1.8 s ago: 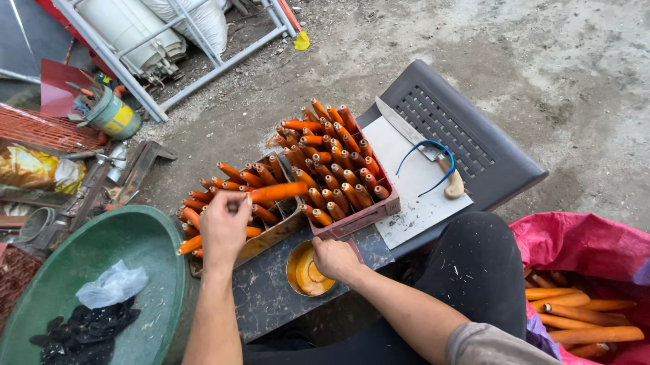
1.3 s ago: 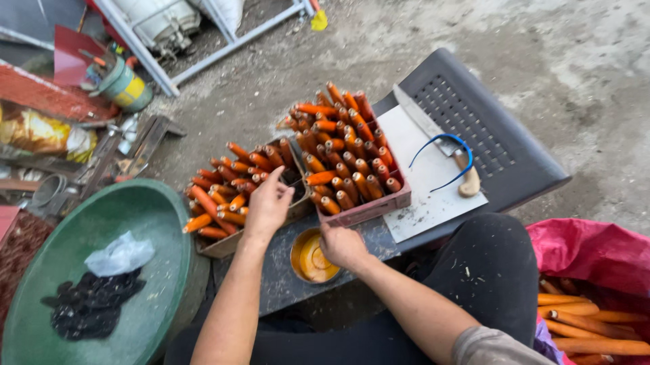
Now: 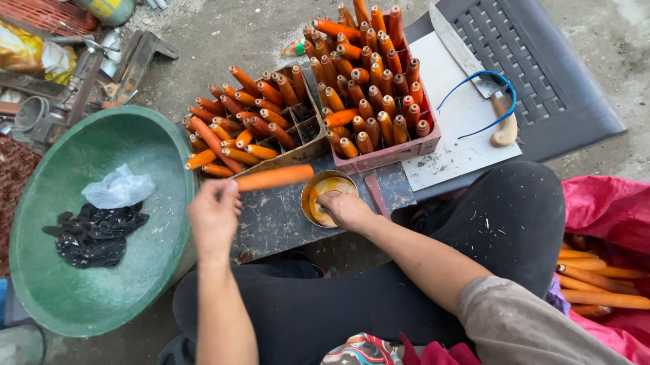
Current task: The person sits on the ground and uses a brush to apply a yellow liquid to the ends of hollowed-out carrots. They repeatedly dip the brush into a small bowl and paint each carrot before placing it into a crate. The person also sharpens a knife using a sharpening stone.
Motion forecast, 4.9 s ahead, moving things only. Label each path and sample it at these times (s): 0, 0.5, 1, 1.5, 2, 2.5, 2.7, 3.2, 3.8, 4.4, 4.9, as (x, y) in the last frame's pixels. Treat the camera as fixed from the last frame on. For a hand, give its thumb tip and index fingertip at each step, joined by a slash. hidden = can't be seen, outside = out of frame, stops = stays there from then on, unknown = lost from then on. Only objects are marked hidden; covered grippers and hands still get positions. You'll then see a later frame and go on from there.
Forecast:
orange carrot-shaped handle: (272, 178) (306, 201) (309, 197) (308, 199) (306, 198) (307, 196) (312, 196) stops
small yellow paintbrush: (321, 206) (319, 198) (317, 189) (332, 190) (328, 190) (324, 191) (341, 184) (317, 192) (314, 185) stops
left hand: (233, 182)/(233, 185) (277, 203)/(277, 206) (280, 206)/(280, 207) (281, 207)/(280, 207) (281, 205)/(281, 206) (281, 203)/(280, 203) stops
right hand: (322, 212)/(321, 203) (333, 205)/(336, 198) (328, 176)/(329, 181) (341, 178)/(343, 181) (322, 191)/(329, 189) (332, 181)/(333, 184) (340, 185)/(346, 182) (320, 186)/(324, 190) (331, 174)/(331, 177) (337, 185)/(344, 182) (323, 179)/(324, 184)

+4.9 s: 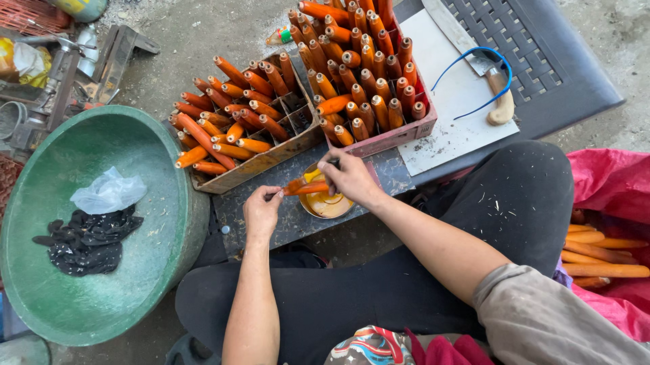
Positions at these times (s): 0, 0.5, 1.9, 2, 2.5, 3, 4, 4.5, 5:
orange carrot-shaped handle: (310, 188) (311, 188) (311, 190) (311, 188) (315, 185) (316, 186) (310, 89) (282, 74) (282, 74)
small yellow paintbrush: (311, 176) hidden (304, 173) (305, 171) (333, 170) (336, 175) (335, 192) (231, 211) (231, 211)
small round metal bowl: (327, 191) (327, 191) (327, 191) (327, 191) (327, 191) (327, 191) (327, 191) (328, 189) (226, 215)
long knife with pale wooden handle: (472, 56) (472, 56) (472, 56) (472, 56) (472, 56) (472, 56) (472, 56) (472, 56) (453, 53)
left hand: (280, 193)/(278, 189) (281, 192)/(278, 189) (281, 195)/(277, 189) (281, 193)/(277, 188) (281, 192)/(279, 187) (284, 190)/(282, 189) (297, 91)/(291, 87) (310, 204)/(307, 218) (214, 220)/(202, 235)
right hand: (320, 166)/(322, 170) (340, 168)/(346, 163) (322, 159)/(323, 164) (327, 158)/(325, 162) (335, 161)/(341, 158) (334, 166)/(340, 163) (343, 182)/(361, 166) (340, 176)/(357, 162) (470, 84)/(502, 76)

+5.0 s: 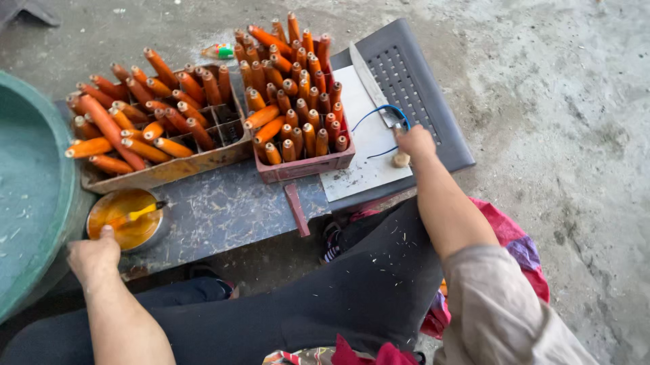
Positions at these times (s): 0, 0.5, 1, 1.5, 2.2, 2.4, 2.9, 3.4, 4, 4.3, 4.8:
small round metal bowl: (126, 220) (126, 227) (103, 231) (125, 219) stops
long knife with pale wooden handle: (380, 103) (386, 108) (413, 97) (357, 86) (81, 247) (83, 240) (130, 253) (125, 252) (113, 241) (101, 242) (112, 245)
reddish sharpening stone: (297, 209) (297, 209) (297, 209) (297, 209) (302, 196) (303, 193) (222, 202) (243, 199) (237, 198) (234, 201) (259, 208)
thin blue headband: (397, 112) (397, 112) (396, 97) (366, 84) stops
left hand: (107, 225)/(84, 242) (132, 209)/(105, 211) (129, 209)/(98, 209) (105, 160)/(121, 134) outside/(23, 234) (37, 242)/(82, 225) (135, 233)/(137, 231) (97, 255)/(141, 227) (85, 253)/(138, 211) (57, 269)/(122, 236) (54, 273)/(128, 243)
right hand: (389, 131)/(411, 130) (402, 129)/(408, 140) (459, 118)/(459, 124) (408, 131)/(390, 139) (276, 204)/(290, 192) (307, 210)/(311, 194) (236, 209)/(229, 190) (249, 213)/(246, 188) (252, 215)/(246, 187) (249, 214)/(238, 190) (257, 222)/(249, 196)

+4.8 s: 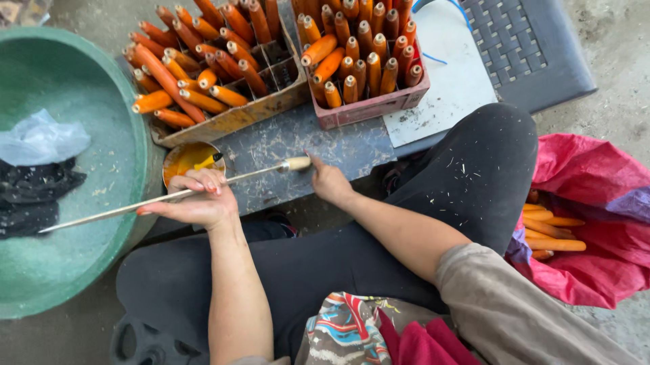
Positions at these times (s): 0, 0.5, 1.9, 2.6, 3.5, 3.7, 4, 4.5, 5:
long knife with pale wooden handle: (181, 195) (174, 189) (160, 205) (165, 205) (162, 199) (161, 201) (165, 204) (162, 200) (159, 202)
reddish sharpening stone: (312, 160) (298, 152) (274, 168) (290, 159) (282, 166) (287, 162) (290, 162) (286, 156) (270, 161)
left hand: (137, 217)/(194, 192) (142, 218)/(192, 190) (127, 221)/(171, 196) (126, 217)/(170, 195) (139, 193)/(167, 187) (140, 193)/(167, 189) (135, 196)/(166, 188) stops
right hand: (311, 174)/(302, 147) (304, 174)/(296, 146) (295, 184)/(281, 155) (295, 182)/(283, 150) (294, 179)/(277, 156) (298, 182)/(280, 158) (299, 181)/(281, 155) (298, 179)/(284, 150) (293, 177)/(277, 150)

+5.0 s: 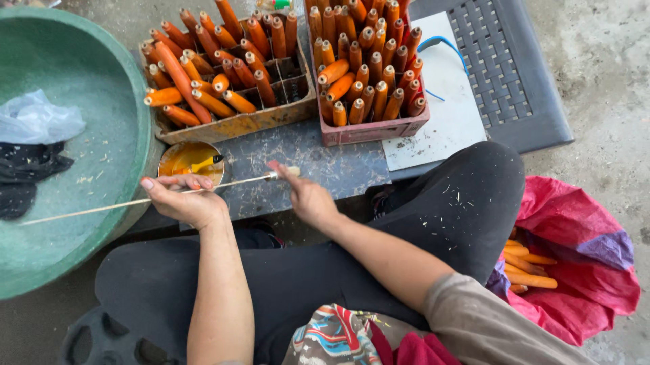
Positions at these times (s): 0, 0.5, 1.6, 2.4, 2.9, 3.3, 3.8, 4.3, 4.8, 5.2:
long knife with pale wooden handle: (165, 198) (166, 198) (166, 198) (167, 190) (164, 194) (164, 193) (165, 197) (166, 186) (179, 178) (171, 183)
reddish sharpening stone: (278, 168) (280, 171) (284, 170) (280, 182) (276, 180) (287, 172) (279, 180) (281, 183) (282, 188) (285, 182)
left hand: (139, 189)/(171, 186) (140, 187)/(171, 183) (140, 186)/(172, 179) (172, 178)/(173, 174) (169, 177)/(168, 173) (165, 182)/(165, 179) (162, 183)/(162, 180) (141, 182)/(171, 171) (178, 180)/(203, 162) (159, 174)/(184, 161)
right hand: (297, 187)/(285, 159) (298, 186)/(286, 161) (298, 187)/(287, 158) (295, 196)/(279, 173) (295, 195)/(280, 171) (299, 194)/(285, 172) (299, 194)/(283, 167) (300, 198)/(283, 173) stops

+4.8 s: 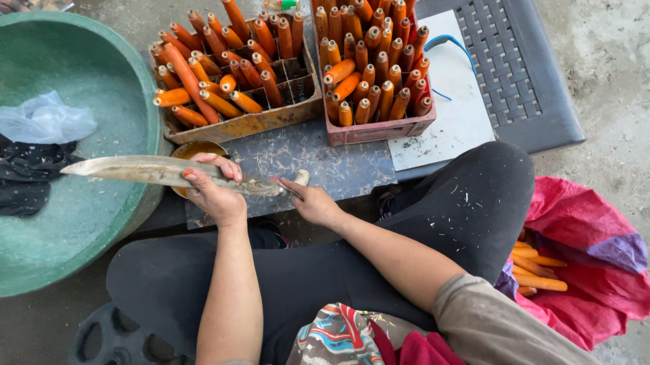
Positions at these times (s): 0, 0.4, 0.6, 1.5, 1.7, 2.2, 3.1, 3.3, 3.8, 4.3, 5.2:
long knife with pale wooden handle: (186, 174) (178, 180) (175, 178) (214, 181) (210, 182) (212, 182) (215, 175) (205, 168) (190, 167) (209, 167) (272, 169)
left hand: (184, 176)/(209, 159) (167, 170)/(191, 158) (163, 172)/(188, 159) (240, 178)/(248, 176) (233, 173)/(241, 174) (240, 180)/(249, 177) (246, 174)/(255, 173) (225, 169)/(243, 158) (200, 163)/(223, 153) (226, 169)/(246, 159) (286, 176)/(295, 168)
right hand: (296, 196)/(283, 174) (302, 196)/(287, 174) (305, 195)/(287, 171) (297, 196)/(281, 172) (299, 197)/(282, 172) (297, 197)/(280, 176) (299, 196)/(281, 174) (298, 193)/(284, 173) (300, 196)/(284, 173) (314, 191)/(293, 171) (311, 191)/(308, 187)

